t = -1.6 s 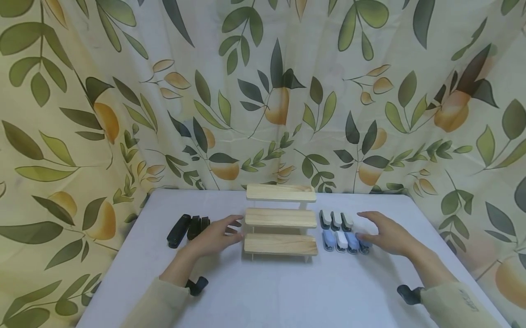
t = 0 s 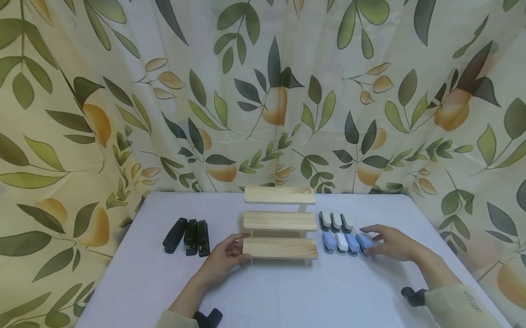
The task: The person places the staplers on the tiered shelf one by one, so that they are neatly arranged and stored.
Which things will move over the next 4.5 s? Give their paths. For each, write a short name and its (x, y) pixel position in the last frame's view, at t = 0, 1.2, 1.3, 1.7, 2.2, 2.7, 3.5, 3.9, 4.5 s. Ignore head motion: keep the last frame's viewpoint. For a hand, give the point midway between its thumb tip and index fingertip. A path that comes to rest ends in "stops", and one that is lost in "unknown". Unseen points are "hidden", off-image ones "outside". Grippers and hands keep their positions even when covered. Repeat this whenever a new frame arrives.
small light blue stapler: (365, 243) (364, 242) (364, 243) (364, 242) (366, 240) (367, 236) (364, 227) (362, 224) (357, 217)
right hand: (370, 241) (369, 241) (369, 240) (370, 240) (372, 238) (371, 235) (367, 226) (365, 223) (359, 216)

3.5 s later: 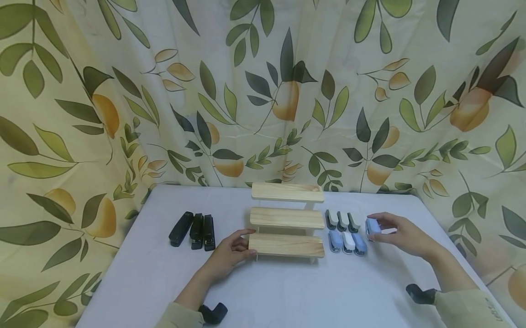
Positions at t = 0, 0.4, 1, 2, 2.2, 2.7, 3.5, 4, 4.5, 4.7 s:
small light blue stapler: (373, 228) (371, 224) (366, 217) (346, 198) (341, 195) (332, 191) (312, 186) (299, 187) (289, 187) (286, 187)
right hand: (376, 226) (373, 223) (368, 216) (350, 197) (347, 195) (338, 191) (318, 186) (304, 186) (295, 185) (292, 186)

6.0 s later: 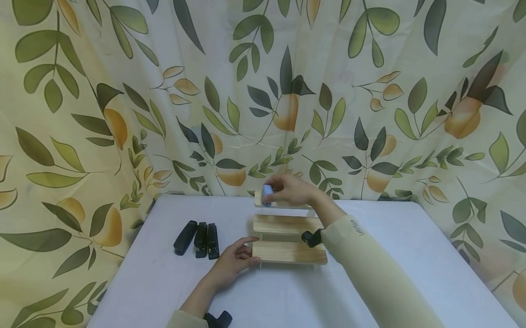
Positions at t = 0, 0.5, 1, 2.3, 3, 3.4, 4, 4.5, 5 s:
right hand: (273, 193) (269, 193) (268, 193) (285, 189) (306, 192) (316, 193) (327, 197) (337, 204) (347, 212)

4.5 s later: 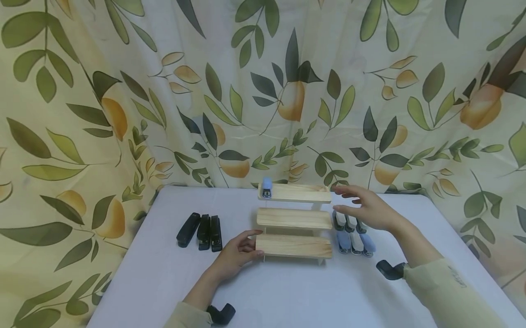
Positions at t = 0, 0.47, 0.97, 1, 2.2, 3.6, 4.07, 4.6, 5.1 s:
right hand: (343, 198) (354, 206) (360, 215) (360, 215) (373, 232) (372, 240) stops

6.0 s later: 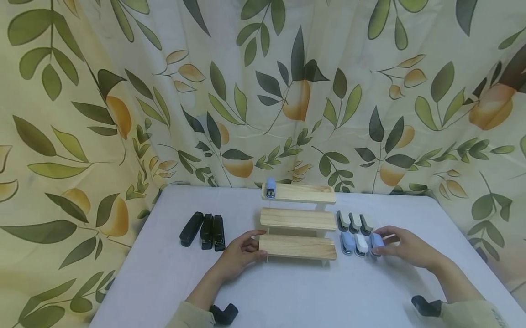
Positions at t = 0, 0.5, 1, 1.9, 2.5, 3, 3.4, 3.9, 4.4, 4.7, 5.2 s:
small light blue stapler: (377, 242) (377, 241) (377, 237) (371, 226) (365, 219) (360, 214) (356, 211) (351, 206) (344, 200) (340, 197) (330, 193)
right hand: (381, 241) (381, 239) (380, 236) (374, 225) (369, 218) (364, 213) (360, 210) (356, 205) (350, 200) (345, 197) (335, 193)

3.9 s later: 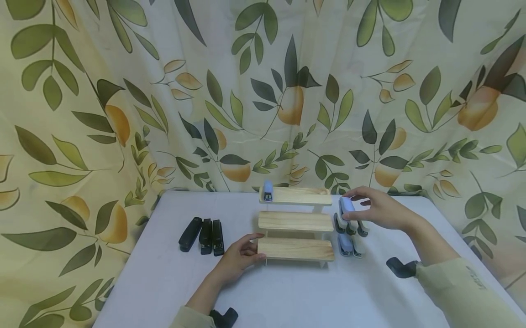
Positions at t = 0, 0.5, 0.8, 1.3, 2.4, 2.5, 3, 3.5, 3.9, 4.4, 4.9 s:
small light blue stapler: (347, 207) (340, 202) (335, 199) (325, 195) (308, 192) (306, 192) (297, 191) (288, 191) (285, 191) stops
right hand: (351, 206) (345, 201) (341, 199) (331, 195) (313, 192) (311, 191) (303, 192) (294, 189) (290, 190) stops

